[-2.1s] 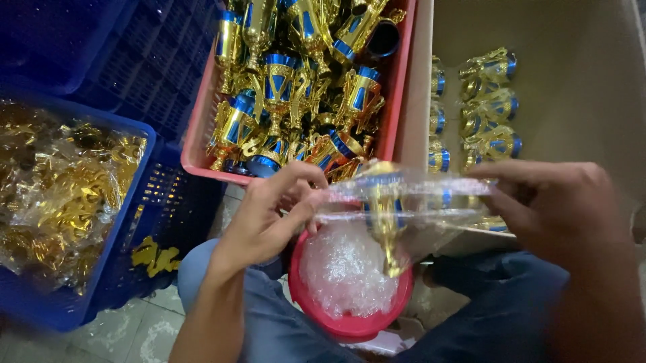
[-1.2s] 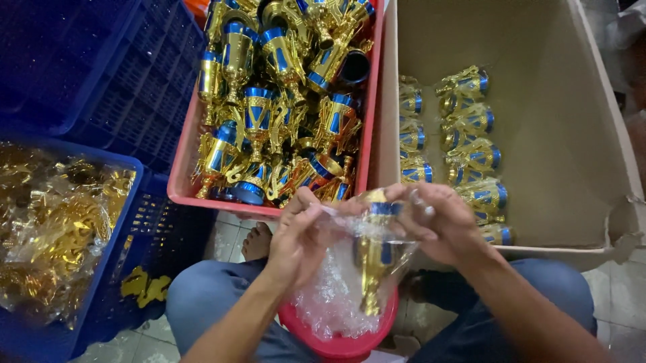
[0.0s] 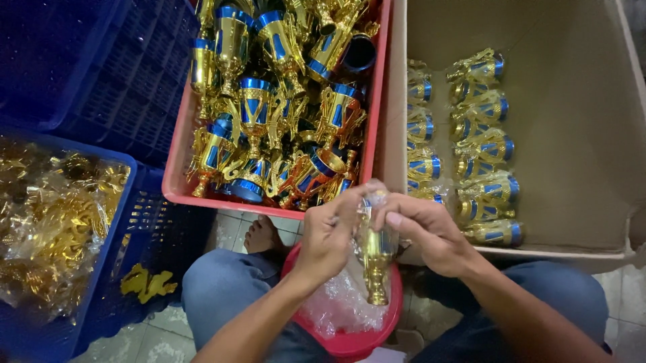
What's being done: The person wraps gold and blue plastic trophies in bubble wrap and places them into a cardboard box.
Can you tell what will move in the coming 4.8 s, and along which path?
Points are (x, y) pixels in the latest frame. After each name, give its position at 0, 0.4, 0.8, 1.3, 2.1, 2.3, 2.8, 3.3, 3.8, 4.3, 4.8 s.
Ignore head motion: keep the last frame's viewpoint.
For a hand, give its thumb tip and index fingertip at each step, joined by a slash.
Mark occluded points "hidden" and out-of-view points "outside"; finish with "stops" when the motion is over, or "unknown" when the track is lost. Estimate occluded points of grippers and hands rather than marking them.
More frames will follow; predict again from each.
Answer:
gold and blue trophy: (376, 240) (368, 244) (360, 237) (378, 210) (373, 224) (372, 226) (376, 215) (386, 218) (384, 214) (380, 224) (371, 218)
clear plastic bag: (376, 230) (371, 229) (363, 230) (378, 205) (371, 220) (381, 223) (378, 215) (388, 216) (384, 212) (381, 218) (371, 214)
left hand: (352, 199)/(380, 201) (377, 201)/(383, 200) (360, 213)/(366, 165) (381, 223)/(362, 225) (362, 212)/(363, 217) (353, 210)/(349, 218) (373, 202)/(375, 206) (376, 210)/(373, 221) (385, 225)/(385, 208) (375, 209)/(376, 212) (368, 209)/(369, 210)
right hand: (387, 215)/(373, 233) (387, 207)/(373, 222) (371, 228)/(369, 233) (363, 245)/(374, 228) (361, 235)/(373, 241) (386, 197)/(394, 229) (377, 220)/(383, 227) (386, 197)/(404, 225) (379, 203)/(387, 224) (386, 216)/(390, 192) (375, 206)/(365, 198)

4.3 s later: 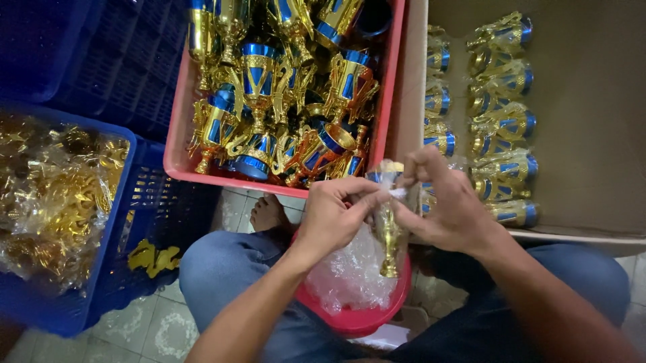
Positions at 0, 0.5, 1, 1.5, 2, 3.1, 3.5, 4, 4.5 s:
gold and blue trophy: (390, 210) (379, 203) (380, 201) (387, 191) (386, 199) (381, 203) (385, 185) (380, 193) (387, 190)
clear plastic bag: (391, 204) (380, 199) (381, 197) (385, 187) (386, 195) (381, 198) (385, 181) (380, 189) (387, 188)
left hand: (384, 194)/(386, 197) (377, 193)/(377, 194) (372, 187)/(382, 184) (381, 186)/(386, 183) (380, 191)/(383, 187) (375, 179)/(365, 185) (393, 196)/(380, 202) (370, 180)/(374, 144) (381, 185)/(372, 185)
right hand: (395, 201)/(401, 175) (384, 190)/(373, 181) (392, 193)/(374, 183) (392, 201)/(388, 185) (394, 188)/(392, 189) (373, 198)/(373, 181) (380, 193)/(382, 194) (386, 193)/(388, 186) (394, 191)/(393, 173)

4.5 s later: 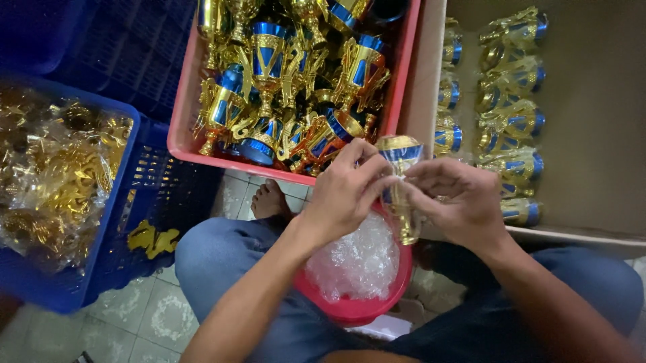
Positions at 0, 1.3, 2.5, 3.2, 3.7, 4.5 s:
gold and blue trophy: (401, 184) (390, 196) (403, 204) (406, 205) (401, 192) (490, 142)
clear plastic bag: (401, 182) (394, 194) (408, 199) (409, 201) (403, 190) (476, 147)
left hand: (395, 178)/(385, 178) (402, 196)/(402, 183) (407, 177)/(405, 178) (406, 181)/(403, 182) (395, 167)/(390, 170) (412, 167)/(413, 151)
right hand: (407, 185)/(408, 166) (414, 189)/(408, 179) (405, 208)/(411, 198) (403, 213)/(405, 200) (411, 180)/(405, 180) (507, 162)/(510, 95)

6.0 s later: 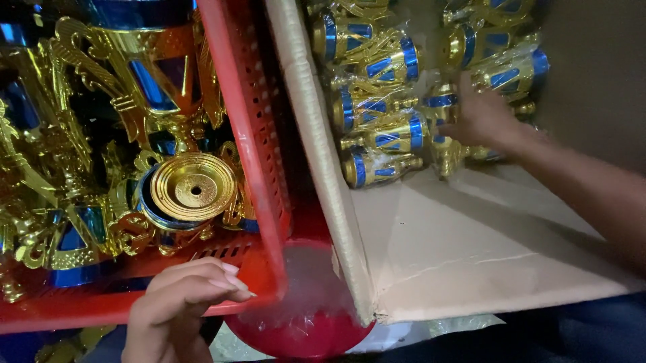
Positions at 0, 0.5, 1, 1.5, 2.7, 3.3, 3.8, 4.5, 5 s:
gold and blue trophy: (446, 126) (457, 139) (462, 125) (456, 134) (457, 138) (458, 142) (456, 140) (458, 136) (458, 127)
clear plastic bag: (446, 126) (457, 139) (462, 125) (456, 134) (457, 138) (458, 142) (456, 140) (458, 136) (458, 127)
left hand: outside/(222, 286) outside/(234, 296) outside/(233, 295) outside/(239, 309) (224, 349)/(240, 318) outside/(214, 311) outside/(225, 322) outside/(228, 311) outside/(198, 288)
right hand: (438, 133)/(454, 79) (429, 128)/(445, 83) (455, 129)/(492, 130) (464, 133)/(487, 149) (451, 132)/(486, 77) (433, 128)/(445, 112) (441, 126)/(441, 120) (438, 132)/(441, 84) (447, 137)/(441, 101)

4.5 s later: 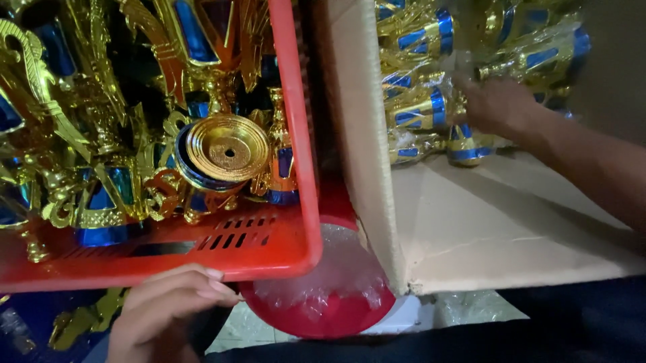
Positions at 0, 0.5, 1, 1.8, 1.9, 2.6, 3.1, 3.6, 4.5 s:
gold and blue trophy: (467, 129) (469, 118) (409, 180) stops
clear plastic bag: (467, 129) (469, 118) (409, 180) stops
clear plastic bag: hidden hidden hidden (314, 264) (282, 320) (303, 210) (379, 179) (392, 229) (237, 309)
left hand: outside/(221, 301) outside/(191, 277) (48, 326)/(72, 289) (175, 291)/(187, 281) outside/(216, 328) (326, 305)/(322, 301) (343, 309)/(322, 301) outside/(394, 351) (11, 217)/(89, 220)
right hand: (446, 126)/(452, 75) (455, 131)/(450, 93) unknown

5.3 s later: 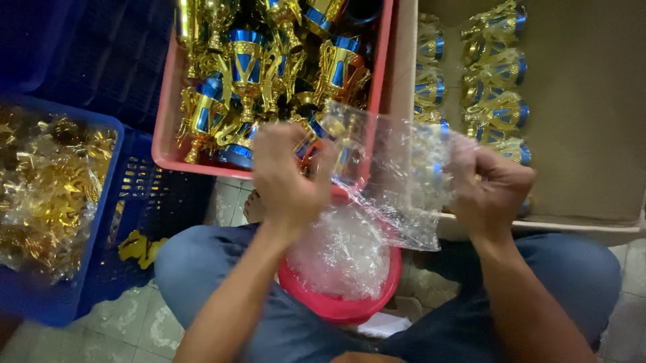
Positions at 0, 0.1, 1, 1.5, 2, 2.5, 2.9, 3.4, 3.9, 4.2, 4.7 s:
clear plastic bag: (392, 176) (392, 182) (316, 170) (165, 74) (224, 82) (350, 58) (357, 112) (356, 114) (358, 115) (347, 118) (360, 120)
gold and blue trophy: (315, 136) (315, 136) (315, 136) (316, 142) (311, 142) (357, 167) (397, 186) (401, 190) (399, 190) (395, 188) (401, 193)
round gold trophy lid: (335, 124) hidden hidden hidden (324, 123) (379, 134) (439, 135) (441, 169) (452, 171) (437, 169) (431, 174)
left hand: (333, 149)/(315, 143) (405, 224)/(369, 196) (274, 140)/(286, 160) (167, 130)/(171, 124) (201, 116)/(226, 96) (344, 135)/(358, 133) (373, 147)/(382, 150) (371, 151)/(383, 167) (371, 157)/(387, 173) (360, 155)/(382, 171) (373, 161)/(398, 183)
right hand: (464, 149)/(452, 177) (440, 155)/(433, 184) (407, 152)/(397, 156) (323, 140)/(348, 122) (323, 142)/(342, 122) (368, 168)/(389, 132) (430, 143)/(440, 128) (444, 201)/(421, 168) (430, 212)/(432, 133) (445, 198)/(431, 126) (430, 209)/(422, 141)

